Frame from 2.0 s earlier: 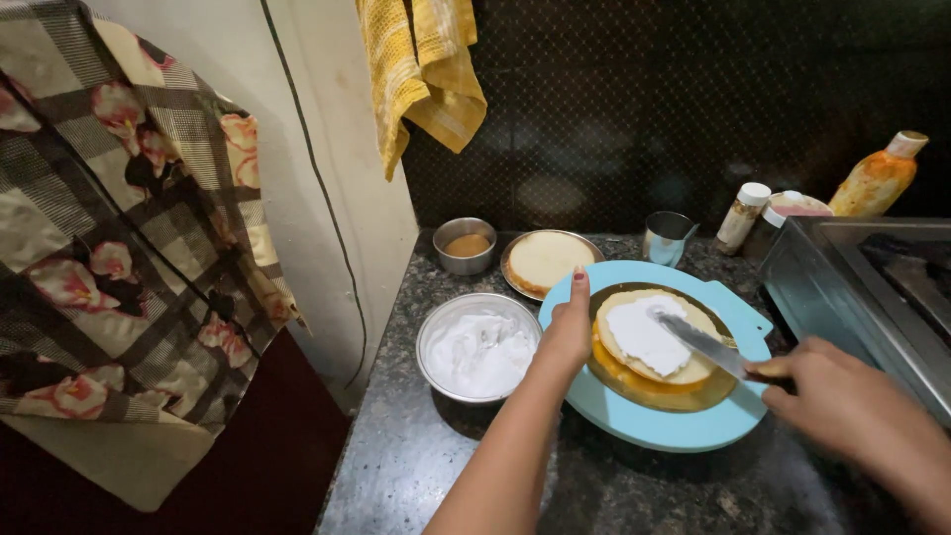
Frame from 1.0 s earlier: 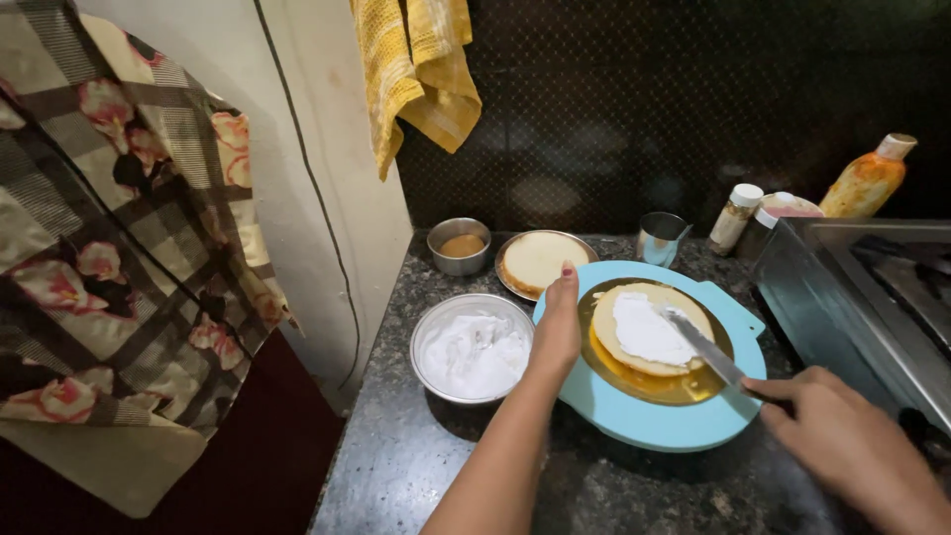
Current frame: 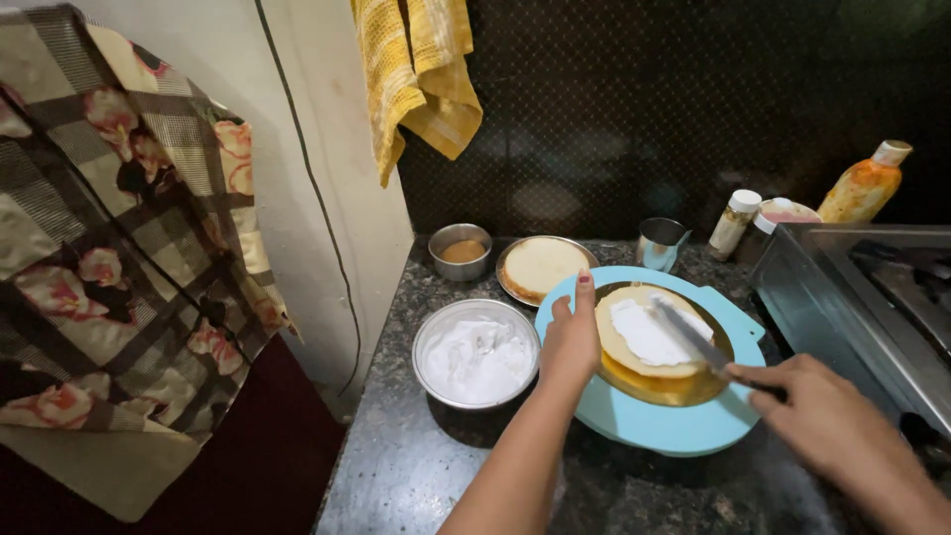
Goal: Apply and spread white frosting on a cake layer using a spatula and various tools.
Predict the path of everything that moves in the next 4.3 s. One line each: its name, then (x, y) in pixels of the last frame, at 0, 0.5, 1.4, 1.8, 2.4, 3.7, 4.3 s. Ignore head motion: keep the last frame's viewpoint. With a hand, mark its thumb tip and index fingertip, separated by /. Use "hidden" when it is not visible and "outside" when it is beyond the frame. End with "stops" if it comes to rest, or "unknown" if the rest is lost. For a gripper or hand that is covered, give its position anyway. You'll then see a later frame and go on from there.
metal frosting spatula with dark handle: (710, 354) (725, 352) (714, 348) (725, 346) (675, 374) (716, 348) (720, 332)
left hand: (582, 277)/(567, 298) (576, 278)/(577, 290) (577, 276)/(578, 297) (583, 271)/(565, 294) (557, 278)/(567, 287) stops
right hand: (754, 399)/(736, 377) (768, 393)/(754, 378) (758, 390)/(742, 362) (773, 392)/(760, 377) (727, 423)/(705, 397) (745, 393)/(734, 368) (763, 365)/(754, 352)

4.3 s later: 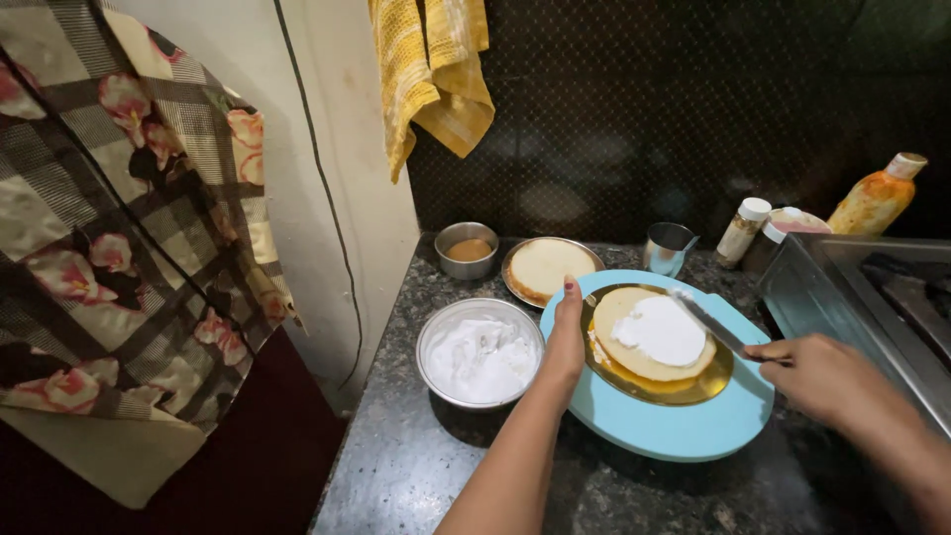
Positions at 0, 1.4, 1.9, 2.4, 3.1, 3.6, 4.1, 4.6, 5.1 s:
metal frosting spatula with dark handle: (725, 336) (679, 361) (682, 352) (693, 329) (738, 321) (735, 322) (730, 327) (726, 331) (728, 336)
left hand: (567, 281)/(575, 291) (558, 279)/(568, 290) (557, 283)/(568, 293) (556, 283)/(569, 296) (561, 286)/(567, 293) (583, 285)/(586, 292) (603, 295)/(601, 295) (603, 293)/(600, 293) (611, 304)/(603, 297)
right hand: (768, 370)/(758, 357) (731, 379)/(706, 361) (746, 378)/(717, 355) (735, 359)/(725, 335) (786, 356)/(778, 345) (777, 350)/(762, 340) (749, 355)/(739, 339) (748, 363)/(748, 357) (748, 369)/(744, 362)

